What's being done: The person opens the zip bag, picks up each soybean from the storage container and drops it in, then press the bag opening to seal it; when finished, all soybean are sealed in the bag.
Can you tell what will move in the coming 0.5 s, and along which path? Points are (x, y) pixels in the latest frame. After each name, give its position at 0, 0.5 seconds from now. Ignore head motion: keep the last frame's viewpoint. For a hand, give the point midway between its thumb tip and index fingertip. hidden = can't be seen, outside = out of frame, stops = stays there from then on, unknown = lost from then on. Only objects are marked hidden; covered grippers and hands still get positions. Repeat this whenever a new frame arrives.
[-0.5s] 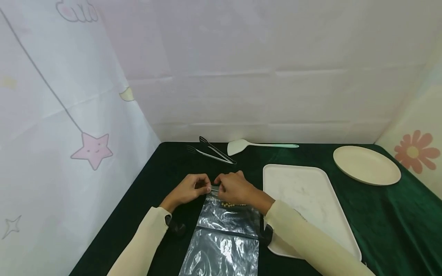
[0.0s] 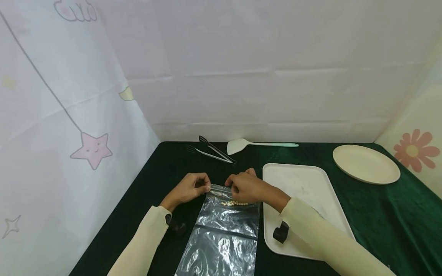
right hand: (224, 189) (239, 194)

